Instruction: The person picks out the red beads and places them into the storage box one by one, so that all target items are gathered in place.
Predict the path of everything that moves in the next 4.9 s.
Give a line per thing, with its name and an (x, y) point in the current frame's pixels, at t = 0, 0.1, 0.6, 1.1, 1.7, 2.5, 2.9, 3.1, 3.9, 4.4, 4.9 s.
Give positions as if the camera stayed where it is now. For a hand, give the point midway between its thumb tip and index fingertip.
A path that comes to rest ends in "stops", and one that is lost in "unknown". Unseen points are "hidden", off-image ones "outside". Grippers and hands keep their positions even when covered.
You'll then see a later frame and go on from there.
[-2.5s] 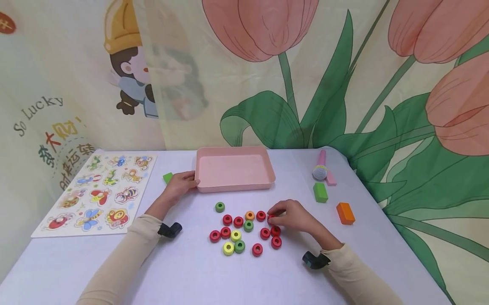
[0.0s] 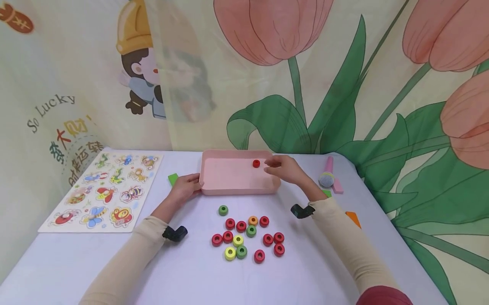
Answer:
red bead: (264, 221) (264, 221) (264, 221) (264, 214) (263, 174) stops
right hand: (264, 167) (265, 177) (260, 217) (260, 216) (261, 175) (257, 174) (257, 174) (257, 171) (276, 198) (277, 234) (276, 231)

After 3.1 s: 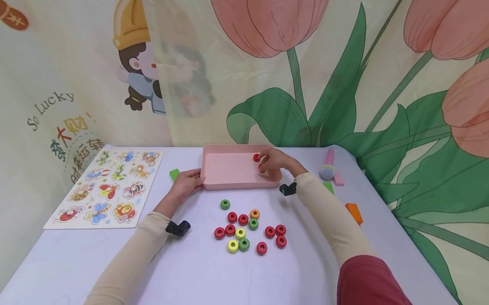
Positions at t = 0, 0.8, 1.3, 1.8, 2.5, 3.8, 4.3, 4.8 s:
red bead: (280, 230) (280, 230) (280, 230) (281, 223) (268, 174) (261, 176) stops
right hand: (257, 165) (277, 191) (278, 227) (277, 224) (266, 174) (260, 177) (273, 191) (280, 229)

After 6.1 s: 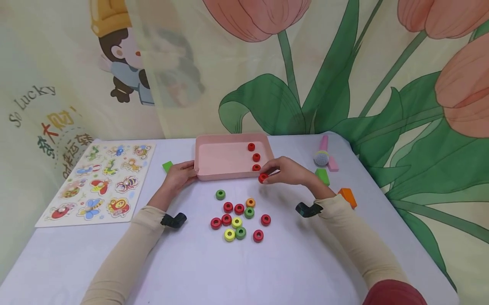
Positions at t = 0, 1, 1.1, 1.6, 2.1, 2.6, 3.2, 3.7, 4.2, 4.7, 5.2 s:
red bead: (263, 178) (242, 148) stops
right hand: (260, 179) (238, 149) (238, 149) (234, 150) (234, 151) (235, 148) (241, 147) (251, 161) (259, 191) (263, 216) (262, 222)

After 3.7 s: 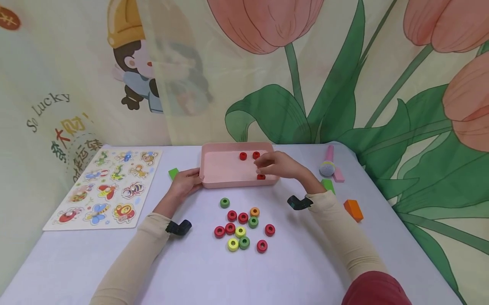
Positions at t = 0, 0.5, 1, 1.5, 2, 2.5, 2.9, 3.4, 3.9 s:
red bead: (270, 230) (270, 230) (270, 230) (269, 228) (268, 211) (259, 173) (248, 162) stops
right hand: (255, 168) (262, 200) (266, 224) (265, 231) (265, 211) (257, 174) (245, 162) stops

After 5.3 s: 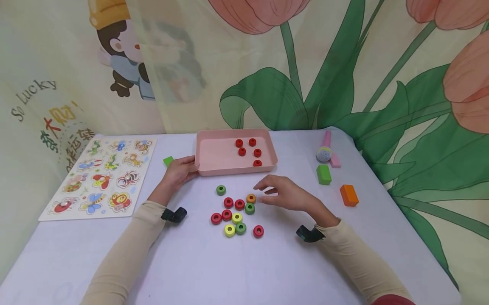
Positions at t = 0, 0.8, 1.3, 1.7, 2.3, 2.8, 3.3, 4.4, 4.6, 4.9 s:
red bead: (258, 231) (259, 231) (258, 202) (250, 165) (240, 159) (242, 163) stops
right hand: (255, 195) (256, 236) (255, 204) (249, 167) (238, 159) (239, 163) (240, 162) (236, 206) stops

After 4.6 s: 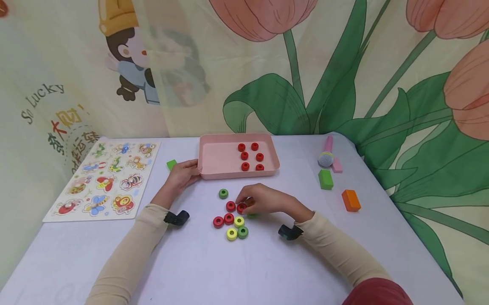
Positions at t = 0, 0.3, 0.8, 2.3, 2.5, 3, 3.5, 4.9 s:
red bead: (241, 208) (240, 208) (241, 201) (226, 148) stops
red bead: (231, 207) (231, 207) (231, 207) (231, 207) (231, 207) (231, 207) (231, 207) (232, 192)
right hand: (237, 211) (236, 212) (238, 203) (223, 148) (223, 149) (222, 141) (227, 164) (229, 194)

